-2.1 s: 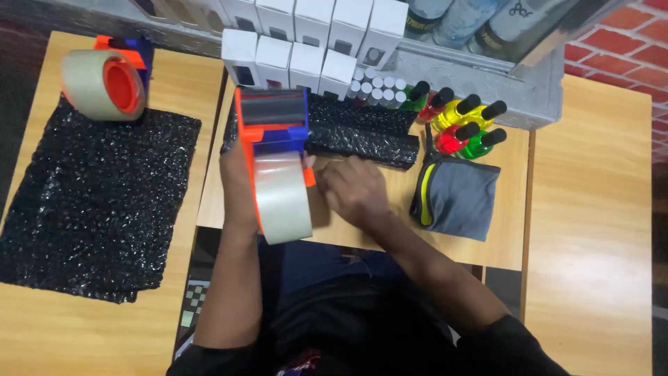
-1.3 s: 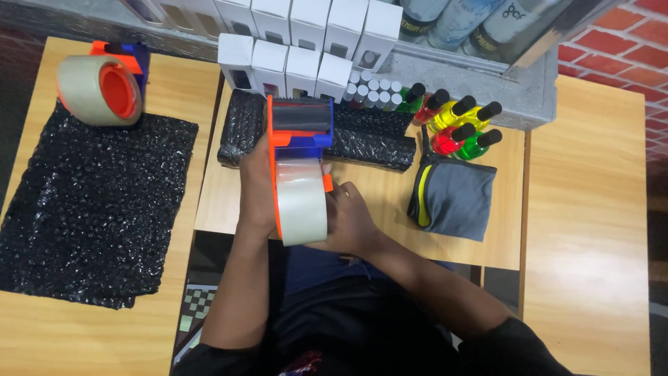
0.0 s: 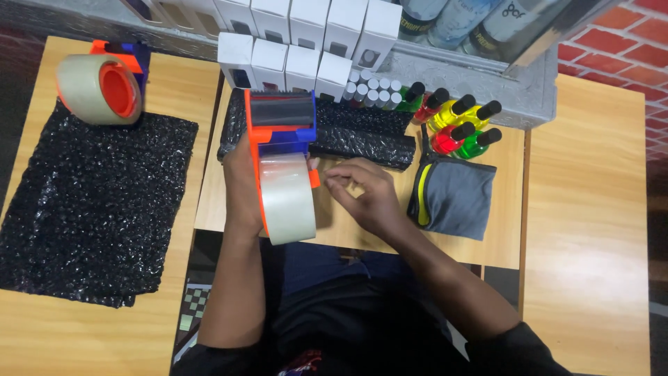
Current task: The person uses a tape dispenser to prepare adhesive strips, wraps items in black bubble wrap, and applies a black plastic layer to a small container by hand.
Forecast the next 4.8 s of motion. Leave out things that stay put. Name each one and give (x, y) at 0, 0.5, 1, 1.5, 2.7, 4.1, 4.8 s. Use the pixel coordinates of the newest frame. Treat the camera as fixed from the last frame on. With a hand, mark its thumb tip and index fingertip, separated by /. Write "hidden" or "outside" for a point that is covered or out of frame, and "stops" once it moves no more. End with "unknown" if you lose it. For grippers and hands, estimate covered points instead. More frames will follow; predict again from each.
orange and blue tape dispenser: (283, 167) (273, 164) (270, 163) (265, 163) (364, 184) (346, 174) (346, 174)
crumpled piece of clear tape: (328, 175) (329, 174) hidden hidden (401, 157) (418, 166) (408, 162)
left hand: (318, 168)/(288, 146) (296, 166)/(271, 146) (305, 162)/(272, 144) (306, 163)/(273, 139) (358, 203)/(345, 196) (416, 169)/(416, 168) (399, 164)/(401, 165)
right hand: (327, 182)/(326, 175) (335, 167)/(330, 169) (305, 198)/(307, 196) (302, 208)/(307, 203) (417, 163)/(408, 142) (426, 176)/(415, 185) (409, 181)/(412, 167)

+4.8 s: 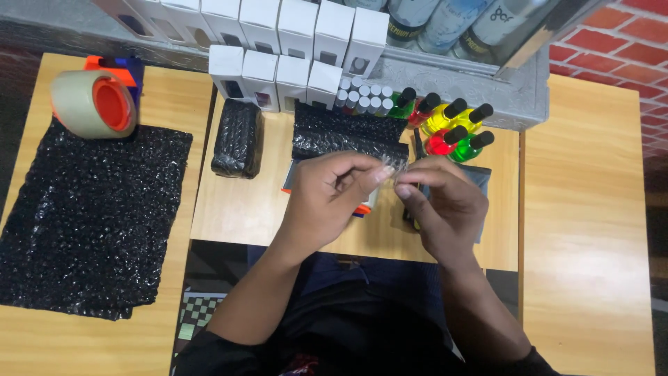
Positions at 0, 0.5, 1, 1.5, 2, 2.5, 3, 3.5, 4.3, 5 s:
crumpled piece of clear tape: (395, 169) (397, 172) (410, 180) (418, 166) (417, 165) (406, 165) (410, 175) (403, 187) hidden hidden
left hand: (384, 172)/(387, 172) (388, 174)/(392, 176) (401, 185)/(404, 188) (429, 213)/(414, 187) (407, 188)/(406, 186) (382, 173)/(388, 175) (380, 176)/(383, 172) (398, 185)/(401, 175) (352, 145)/(376, 119) (372, 178)/(390, 112)
right hand: (397, 188)/(399, 173) (404, 182)/(402, 177) (422, 169)/(417, 180) (443, 153)/(437, 164) (436, 154)/(435, 164) (488, 162)/(443, 157) (453, 161)/(449, 135) (408, 190)/(410, 175) (365, 223)/(357, 188) (376, 306)/(388, 165)

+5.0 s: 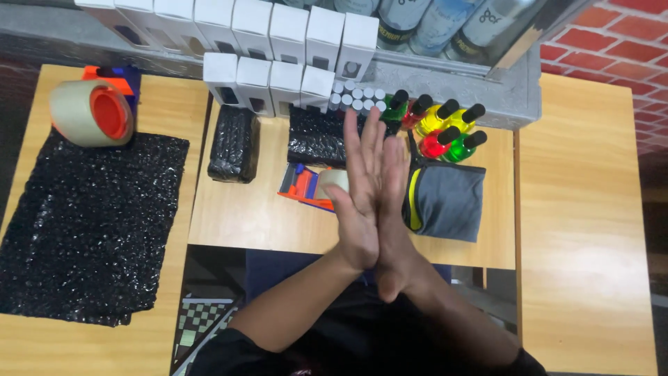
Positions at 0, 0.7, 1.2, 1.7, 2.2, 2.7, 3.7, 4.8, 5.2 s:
orange and blue tape dispenser: (322, 188) (322, 188) (322, 188) (352, 188) (386, 141) (370, 144) (404, 184) (404, 197) (409, 202)
left hand: (361, 178)/(379, 113) (330, 195)/(388, 115) (340, 152)/(359, 136) (290, 169)/(286, 147) (337, 197)/(338, 124) (377, 202)/(340, 120) (370, 206)/(382, 147) (409, 192)/(397, 174) (405, 191)/(395, 181)
right hand: (367, 303)/(375, 165) (436, 252)/(422, 226) (360, 215)/(366, 170) (373, 207)/(384, 160) (406, 201)/(449, 146) (408, 236)/(424, 167) (424, 141)/(428, 141) (432, 150)/(449, 155) (443, 144)/(457, 143)

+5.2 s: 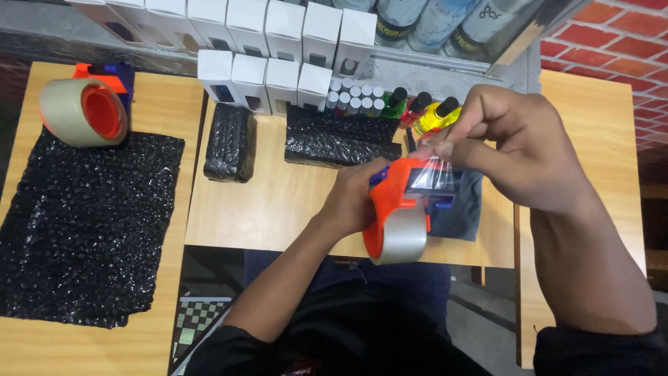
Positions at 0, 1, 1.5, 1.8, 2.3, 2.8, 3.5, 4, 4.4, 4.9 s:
orange and blue tape dispenser: (405, 207) (384, 220) (369, 228) (362, 230) (372, 227) (392, 215) (394, 226) (380, 230) (333, 210) (276, 173)
strip of clear tape: (433, 167) (430, 166) (428, 184) (403, 181) (412, 191) (403, 173) (412, 175) (402, 184) (383, 141) (323, 178)
left hand: (403, 193)/(392, 182) (394, 221)/(399, 191) (386, 233)/(384, 214) (384, 238)/(381, 213) (383, 219)/(379, 206) (398, 210)/(377, 200) (401, 220)/(387, 200) (388, 212)/(381, 200) (357, 209)/(345, 184) (314, 192)/(291, 167)
right hand: (440, 146)/(454, 146) (433, 163)/(406, 137) (470, 165)/(391, 154) (457, 143)/(380, 151) (410, 186)/(416, 186) (401, 155)/(412, 164) (412, 160)/(416, 163) (398, 162)/(402, 177) (399, 131)/(397, 135) (330, 180)/(326, 176)

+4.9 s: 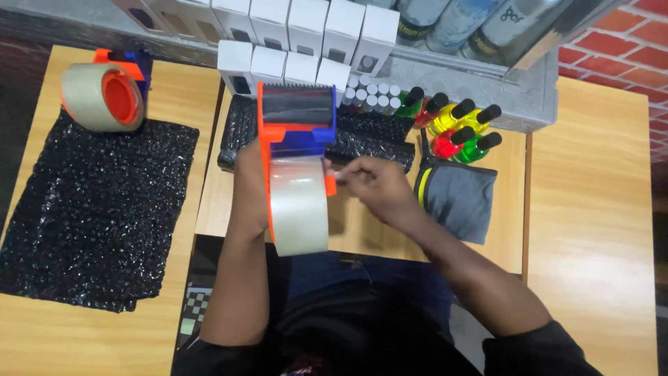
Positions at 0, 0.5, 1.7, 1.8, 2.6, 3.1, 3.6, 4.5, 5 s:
orange and blue tape dispenser: (296, 167) (285, 166) (352, 183) (363, 184) (399, 164) (410, 183) (412, 185) (429, 173) (436, 177)
left hand: (333, 188)/(311, 161) (322, 187)/(298, 165) (370, 189)/(357, 157) (383, 190)/(368, 157) (407, 163)/(382, 146) (411, 174)/(397, 168) (421, 182)/(405, 158) (431, 214)/(429, 210) (426, 218)/(425, 216)
right hand: (344, 177)/(341, 174) (302, 192)/(301, 186) (419, 152)/(411, 146) (466, 146)/(451, 137) (424, 246)/(462, 141) (432, 158)/(450, 118) (453, 154)/(457, 145) (473, 134)/(479, 136) (492, 127)/(492, 123)

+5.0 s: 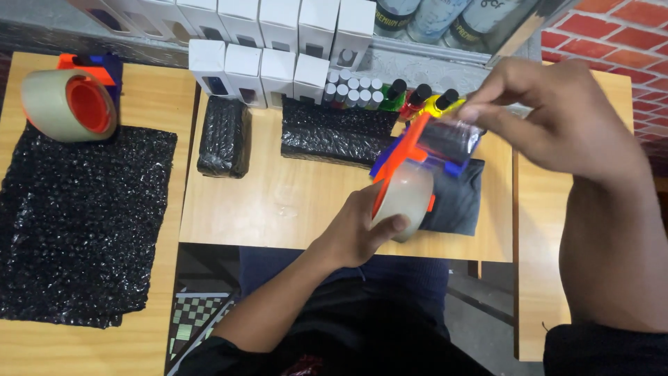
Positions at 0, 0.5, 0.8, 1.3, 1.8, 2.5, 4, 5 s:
orange and blue tape dispenser: (415, 172) (421, 174) (413, 172) (415, 174) (403, 172) (395, 186) (283, 100) (284, 98)
strip of clear tape: (462, 125) (463, 117) (443, 116) (459, 107) (443, 110) (431, 129) (331, 188) hidden
left hand: (406, 216)/(408, 212) (418, 224)/(419, 223) (418, 229)/(412, 204) (407, 231)/(397, 195) (393, 219)/(389, 216) (382, 231)/(381, 213) (286, 144)/(309, 169) (294, 138)/(311, 160)
right hand: (469, 118)/(469, 114) (475, 101)/(479, 106) (459, 98)/(466, 101) (475, 75)/(487, 83) (460, 73)/(472, 88) (425, 113)/(433, 121) (336, 186)/(337, 183) (317, 212)/(323, 210)

